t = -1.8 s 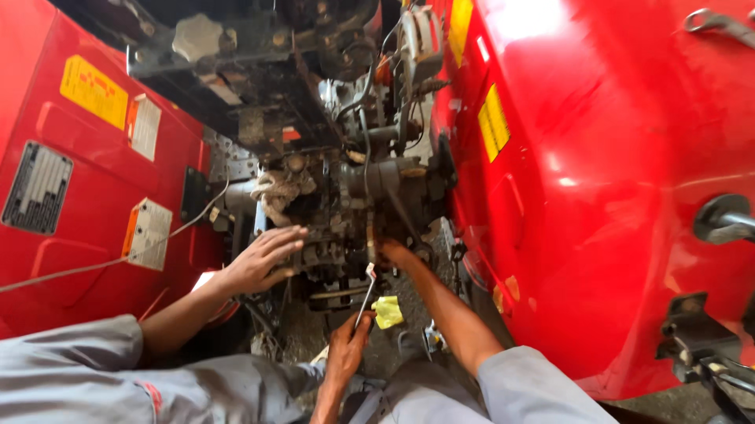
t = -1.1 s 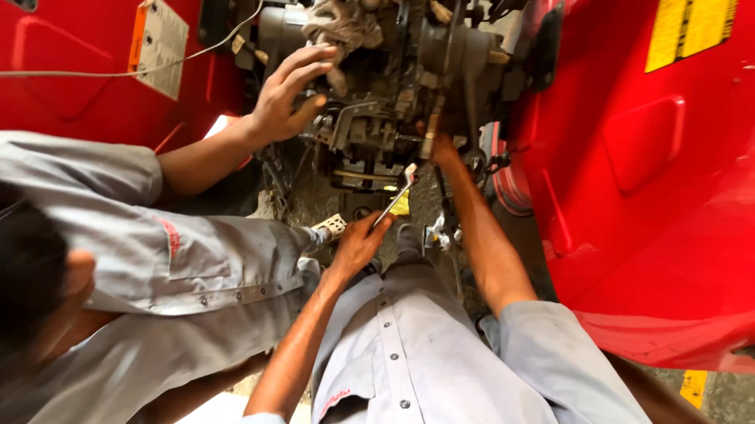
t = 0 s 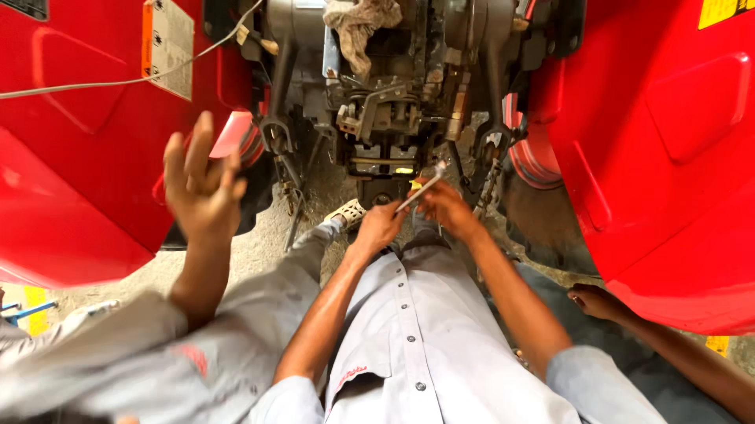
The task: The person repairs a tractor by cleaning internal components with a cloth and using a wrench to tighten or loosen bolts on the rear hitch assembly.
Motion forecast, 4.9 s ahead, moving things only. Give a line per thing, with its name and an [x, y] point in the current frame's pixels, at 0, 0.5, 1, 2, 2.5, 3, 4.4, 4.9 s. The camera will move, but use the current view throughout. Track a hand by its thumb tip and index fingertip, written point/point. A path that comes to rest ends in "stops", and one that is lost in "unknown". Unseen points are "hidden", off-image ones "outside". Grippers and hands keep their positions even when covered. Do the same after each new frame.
steel open-end wrench: [414, 197] [441, 167] [451, 176] [458, 164] [436, 155] [456, 157] [462, 152] [448, 159]
left hand: [407, 211]/[406, 208] [392, 159]/[395, 148] [410, 97]/[425, 55] [419, 68]/[432, 17] [416, 72]/[430, 19] [413, 65]/[429, 14] unknown
right hand: [434, 194]/[426, 185] [437, 146]/[444, 140] [441, 135]/[432, 138] [442, 136]/[436, 136] [432, 142]/[440, 136] [449, 135]/[447, 136] [443, 129]/[435, 127] [443, 148]/[456, 122]

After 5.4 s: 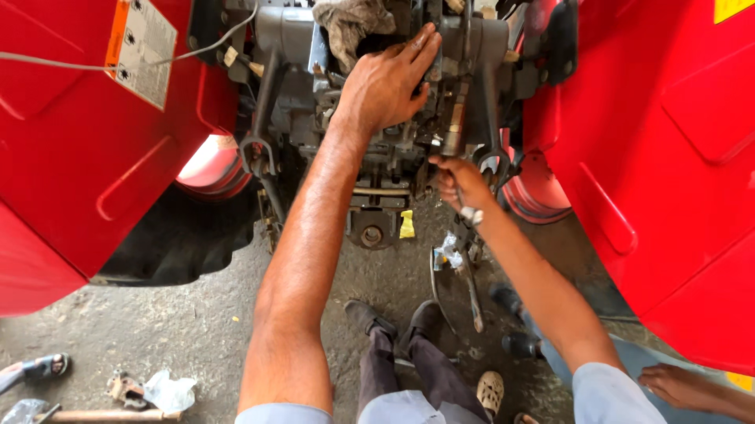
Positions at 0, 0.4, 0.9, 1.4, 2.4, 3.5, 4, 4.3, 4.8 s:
steel open-end wrench: [457, 188] [467, 190] [448, 194] [466, 202] hidden [440, 207] [458, 208] [448, 197] [467, 198]
left hand: [421, 86]/[433, 35] [421, 87]/[431, 36] [420, 89]/[431, 39] [419, 94]/[430, 41] [425, 97]/[435, 45] [426, 104]/[435, 51] stops
right hand: [442, 167]/[433, 165] [458, 174]/[452, 169] [442, 182]/[454, 171] [454, 168]/[447, 169] [446, 182]/[447, 179] [434, 169]/[433, 171] [445, 172]/[446, 182] [445, 181]/[456, 180] [450, 173]/[441, 170]

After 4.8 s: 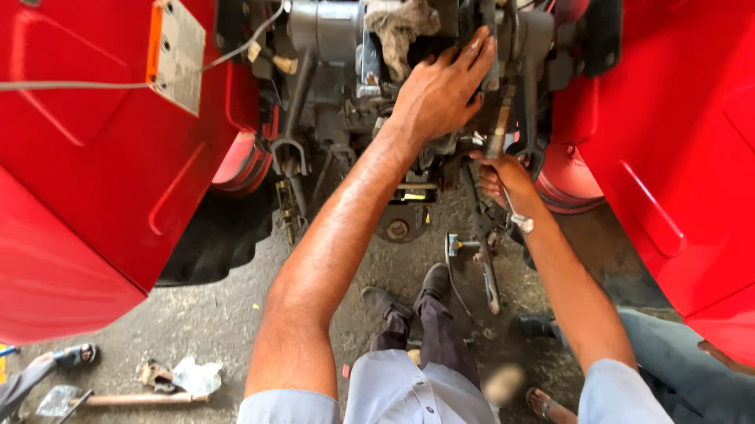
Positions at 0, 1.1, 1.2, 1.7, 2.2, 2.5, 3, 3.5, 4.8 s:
steel open-end wrench: [503, 187] [500, 202] [485, 202] [485, 197] [476, 177] [476, 184] [480, 192] stops
right hand: [486, 161]/[476, 158] [492, 162]/[487, 160] [486, 168]/[491, 166] [477, 164]/[473, 167] [475, 162]/[480, 167] [473, 161]/[480, 168] [484, 176]/[471, 177] [482, 178]/[468, 182] [478, 199]/[470, 222]

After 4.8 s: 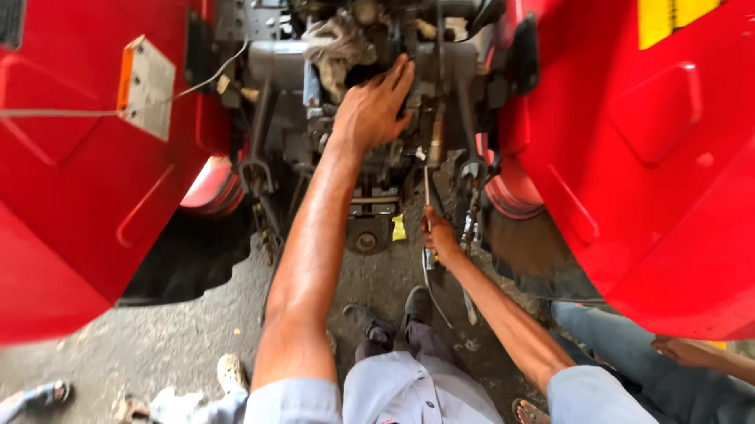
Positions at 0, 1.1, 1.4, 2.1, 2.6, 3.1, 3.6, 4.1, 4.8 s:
steel open-end wrench: [427, 201] [431, 195] [429, 199] [451, 195] [535, 167] outside hidden hidden hidden
dirty grey cloth rag: [336, 51] [336, 51] [336, 51] [336, 51] [336, 51] [336, 51] [336, 51] [348, 82] [314, 126]
left hand: [405, 112]/[408, 61] [403, 109]/[405, 55] [403, 115]/[403, 60] [406, 113]/[405, 60] [404, 106]/[404, 55] [402, 123]/[395, 73] [421, 101]/[416, 57] [321, 69]/[331, 56] [299, 70]/[295, 49]
right hand: [431, 204]/[425, 227] [433, 196]/[433, 223] [433, 198]/[433, 224] [443, 195]/[436, 201] [543, 200]/[531, 184] outside [425, 128]/[427, 120] [548, 14]/[538, 8] [358, 248]/[348, 232]

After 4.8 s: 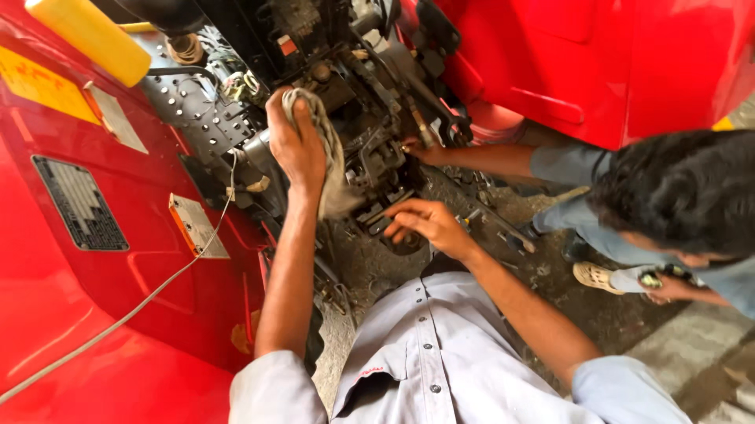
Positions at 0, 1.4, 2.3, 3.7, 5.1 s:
dirty grey cloth rag: [324, 147] [358, 121] [302, 141] [324, 145] [372, 236]
left hand: [301, 104]/[291, 93] [360, 129]/[344, 95] [276, 94]/[274, 79] [316, 120]/[313, 111] [358, 215]/[350, 206]
right hand: [403, 217]/[389, 213] [377, 143]/[361, 90] [328, 153]/[321, 144] outside [431, 198]/[427, 196]

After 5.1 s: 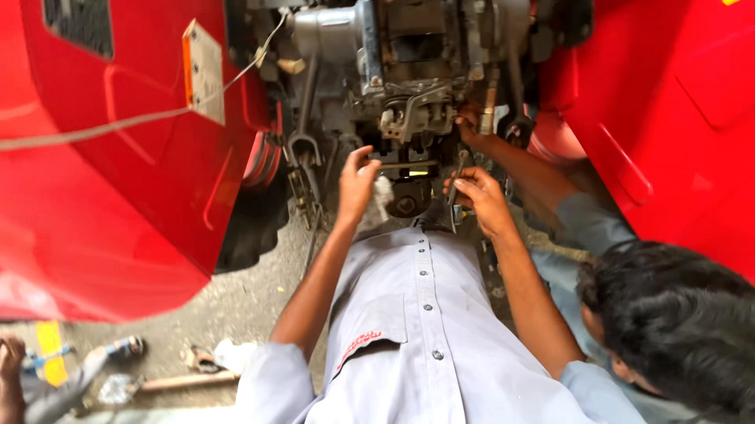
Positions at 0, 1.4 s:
dirty grey cloth rag: [380, 192] [350, 223]
left hand: [376, 162]/[371, 147] [341, 190]/[350, 196]
right hand: [459, 181]/[455, 176] [400, 148]/[395, 132]

